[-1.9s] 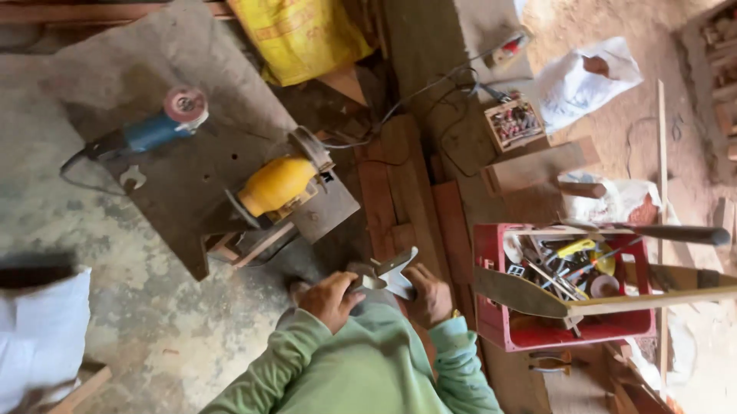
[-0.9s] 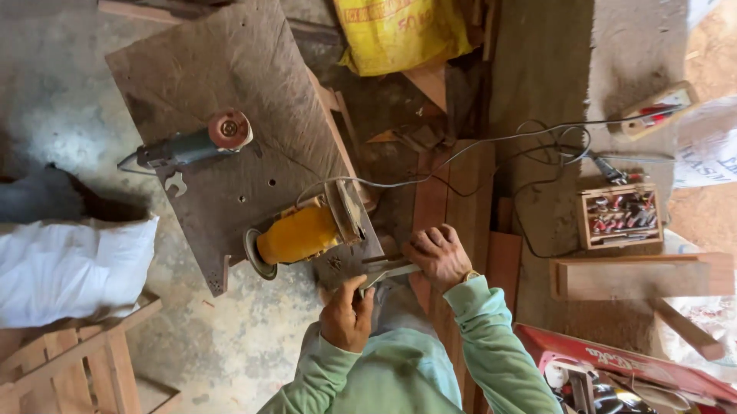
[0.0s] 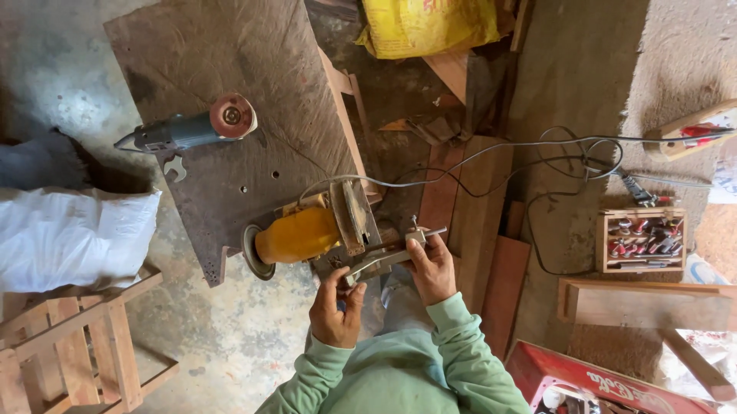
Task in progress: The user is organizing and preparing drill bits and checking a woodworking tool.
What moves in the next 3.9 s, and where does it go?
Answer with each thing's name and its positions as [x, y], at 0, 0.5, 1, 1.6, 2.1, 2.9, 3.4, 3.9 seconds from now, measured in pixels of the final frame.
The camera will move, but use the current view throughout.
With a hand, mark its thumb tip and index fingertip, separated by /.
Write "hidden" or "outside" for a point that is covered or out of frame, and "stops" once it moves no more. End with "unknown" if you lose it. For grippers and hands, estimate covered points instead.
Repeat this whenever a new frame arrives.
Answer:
left hand: [360, 286]/[347, 271] [360, 273]/[347, 260] [356, 271]/[344, 258] stops

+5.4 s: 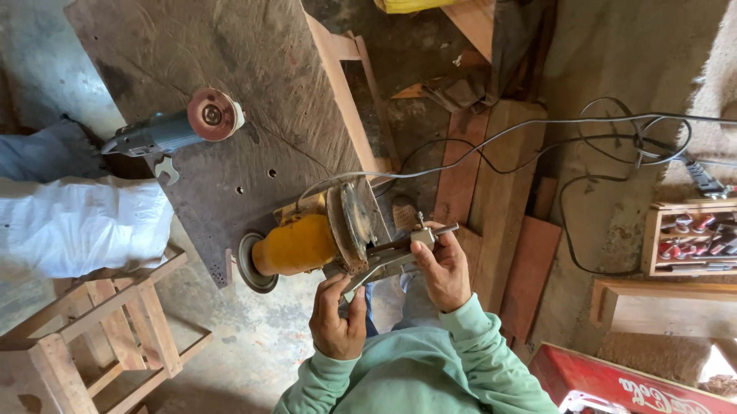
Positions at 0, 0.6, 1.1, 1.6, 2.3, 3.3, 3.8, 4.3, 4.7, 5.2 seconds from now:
left hand: [360, 290]/[346, 276] [359, 288]/[346, 275] [357, 287]/[343, 275] [355, 293]/[337, 280] [354, 295]/[340, 279] [356, 296]/[342, 281] [360, 303]/[342, 294] [356, 300]/[334, 283] [365, 293]/[348, 279] [370, 290]/[356, 275]

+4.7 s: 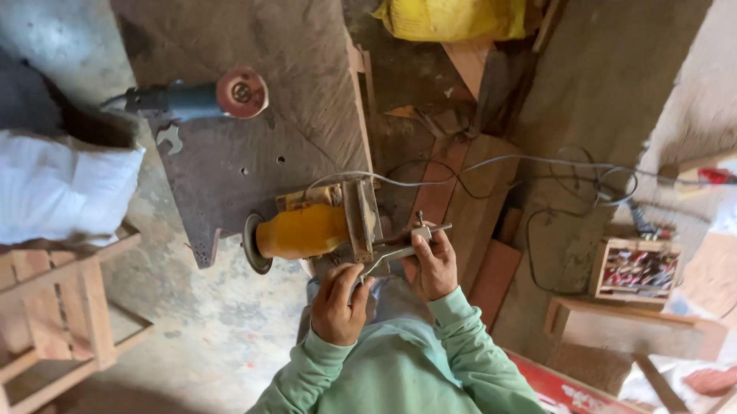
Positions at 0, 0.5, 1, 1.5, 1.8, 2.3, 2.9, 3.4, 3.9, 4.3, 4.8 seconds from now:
left hand: [369, 279]/[358, 264] [374, 277]/[366, 261] [375, 276]/[367, 261] [374, 276]/[367, 261] [375, 275]/[367, 260] [372, 275]/[362, 260] [370, 282]/[359, 268] [370, 283]/[359, 267] [371, 291]/[351, 272] [376, 294]/[358, 286] [369, 282]/[357, 265]

